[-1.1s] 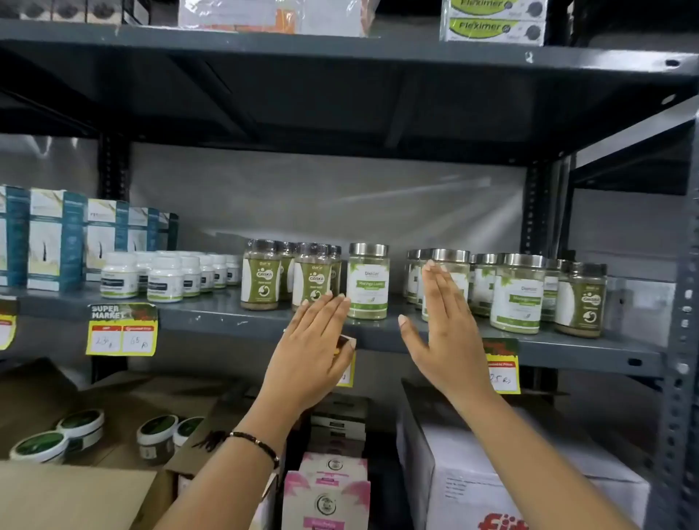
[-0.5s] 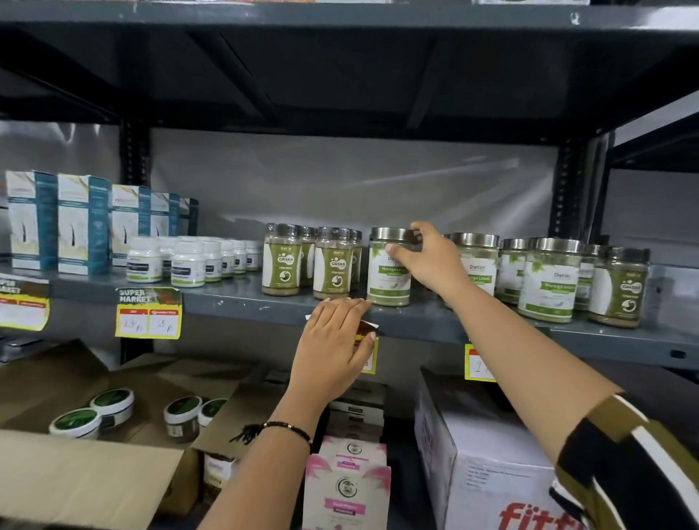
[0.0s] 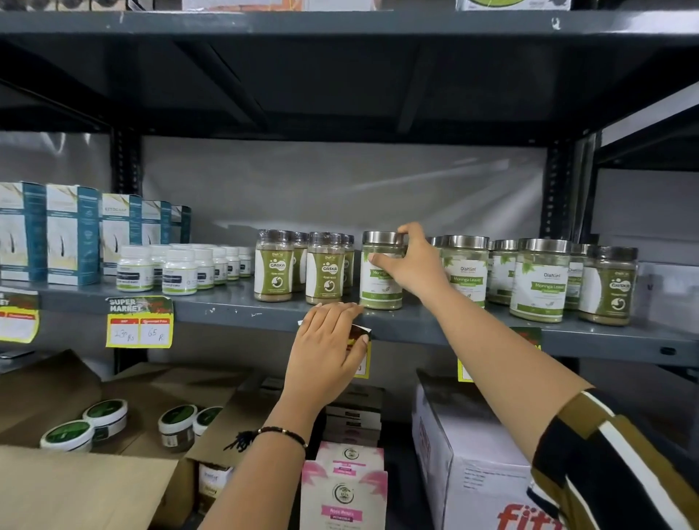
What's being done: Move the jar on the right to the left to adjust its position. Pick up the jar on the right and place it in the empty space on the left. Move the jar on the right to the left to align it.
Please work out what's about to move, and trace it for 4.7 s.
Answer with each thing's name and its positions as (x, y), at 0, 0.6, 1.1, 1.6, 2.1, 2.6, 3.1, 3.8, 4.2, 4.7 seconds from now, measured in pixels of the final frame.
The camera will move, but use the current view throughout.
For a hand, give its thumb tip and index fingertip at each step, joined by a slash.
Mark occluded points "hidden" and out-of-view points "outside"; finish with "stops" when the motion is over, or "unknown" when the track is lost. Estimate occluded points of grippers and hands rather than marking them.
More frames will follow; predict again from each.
silver-lidded jar with white and green label: (381, 270) (380, 271) (562, 249) (686, 292) (651, 289) stops
dark-lidded olive green Gaska jar: (608, 285) (608, 285) (608, 285) (608, 285) (608, 285) (593, 282) (606, 205) (377, 262) (376, 271) (375, 270)
right hand: (370, 253)/(396, 232) (363, 236)/(394, 233) (535, 207)/(571, 207) (649, 249)/outside (625, 254)/(681, 257) (585, 252)/(598, 251) (598, 171)/(611, 165) (366, 227)/(379, 225) (367, 236)/(386, 223) (612, 289)/(680, 266)

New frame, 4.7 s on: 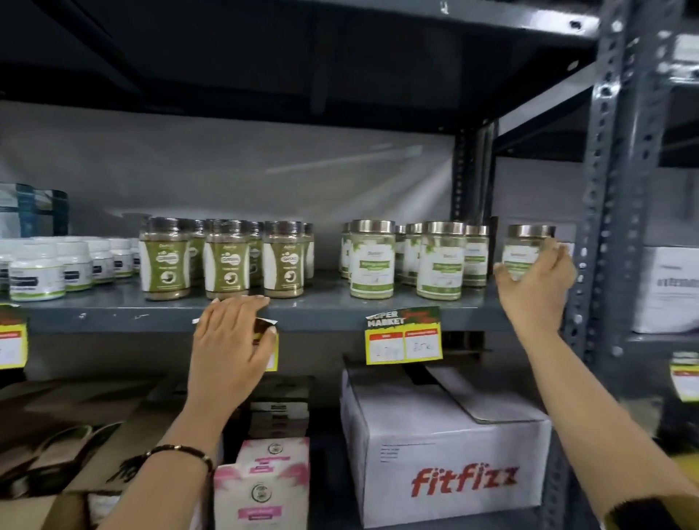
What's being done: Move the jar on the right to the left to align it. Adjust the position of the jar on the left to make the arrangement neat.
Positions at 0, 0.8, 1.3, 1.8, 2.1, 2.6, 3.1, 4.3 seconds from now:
silver-lidded jar with white and green label: (526, 261) (499, 261) stops
right hand: (498, 266)/(548, 243) (474, 280)/(524, 271) (481, 282)/(520, 277) (477, 282)/(524, 267) (431, 277)/(467, 264) (423, 281)/(451, 280) (430, 258)/(466, 249) (274, 279)/(302, 277)

